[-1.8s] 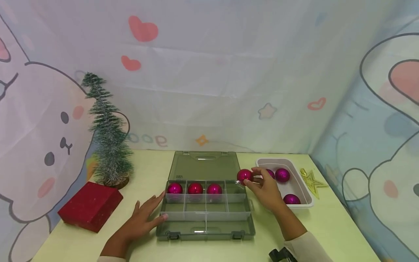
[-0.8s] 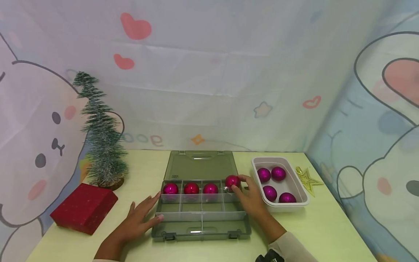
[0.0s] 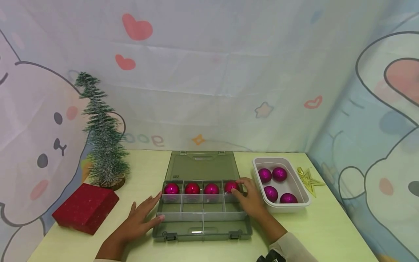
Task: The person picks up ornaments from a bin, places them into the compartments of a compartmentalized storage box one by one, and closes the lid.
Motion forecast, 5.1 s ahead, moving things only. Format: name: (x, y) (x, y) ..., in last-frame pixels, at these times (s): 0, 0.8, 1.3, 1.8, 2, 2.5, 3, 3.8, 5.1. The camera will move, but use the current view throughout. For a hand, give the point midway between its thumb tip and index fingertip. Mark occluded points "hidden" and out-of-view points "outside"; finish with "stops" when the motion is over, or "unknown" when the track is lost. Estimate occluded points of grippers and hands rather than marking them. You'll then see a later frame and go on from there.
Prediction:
right hand: (231, 183) (229, 178) (245, 167) (254, 163) (258, 162) (260, 166) (260, 169) (259, 173) (261, 163)

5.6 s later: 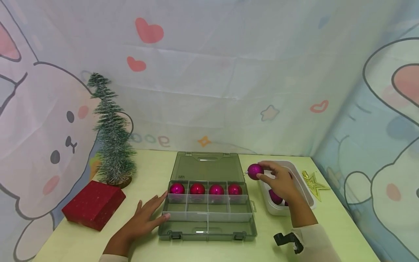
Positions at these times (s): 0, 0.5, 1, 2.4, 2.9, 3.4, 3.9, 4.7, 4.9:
matte purple ball ornament: (255, 172) (238, 178) (226, 183) (181, 196) (177, 201) (177, 203) (177, 205) stops
right hand: (253, 167) (236, 174) (224, 179) (182, 191) (179, 196) (178, 197) (178, 197) (188, 191) (197, 187)

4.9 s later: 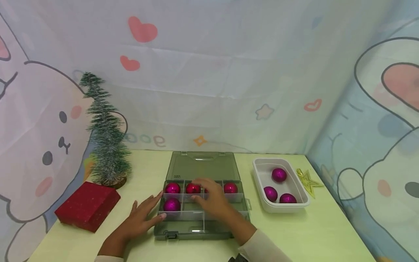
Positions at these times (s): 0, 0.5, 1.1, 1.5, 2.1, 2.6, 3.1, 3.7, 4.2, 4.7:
matte purple ball ornament: (270, 194) (270, 194) (270, 194) (270, 194) (270, 194) (270, 194) (270, 194) (271, 186) (275, 176) (267, 175)
right hand: (192, 186) (213, 178) (247, 170) (263, 167) (266, 174) (264, 185) (263, 189) (266, 179) (270, 169) (260, 173)

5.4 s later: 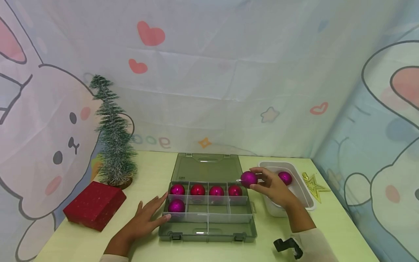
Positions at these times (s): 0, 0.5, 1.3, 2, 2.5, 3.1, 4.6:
matte purple ball ornament: (249, 180) (234, 185) (211, 192) (201, 198) (199, 201) (199, 204) (196, 208)
right hand: (246, 175) (231, 180) (212, 186) (202, 192) (201, 195) (200, 197) (221, 185)

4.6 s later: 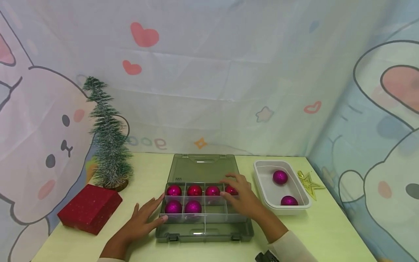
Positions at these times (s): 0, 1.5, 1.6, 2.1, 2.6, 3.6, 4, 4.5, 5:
right hand: (218, 185) (265, 169) (266, 168) (268, 170) (267, 171) (266, 177) (266, 180) (266, 177) (267, 171)

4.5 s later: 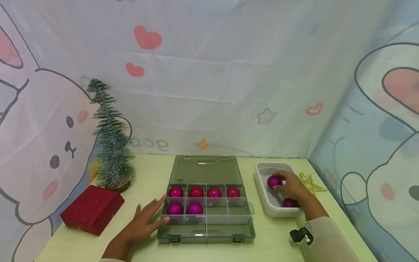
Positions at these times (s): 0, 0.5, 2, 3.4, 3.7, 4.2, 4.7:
matte purple ball ornament: (274, 183) (275, 178) (259, 178) (230, 192) (223, 197) (219, 202) (218, 205)
right hand: (268, 179) (268, 173) (253, 173) (225, 187) (222, 190) (218, 197) (217, 199)

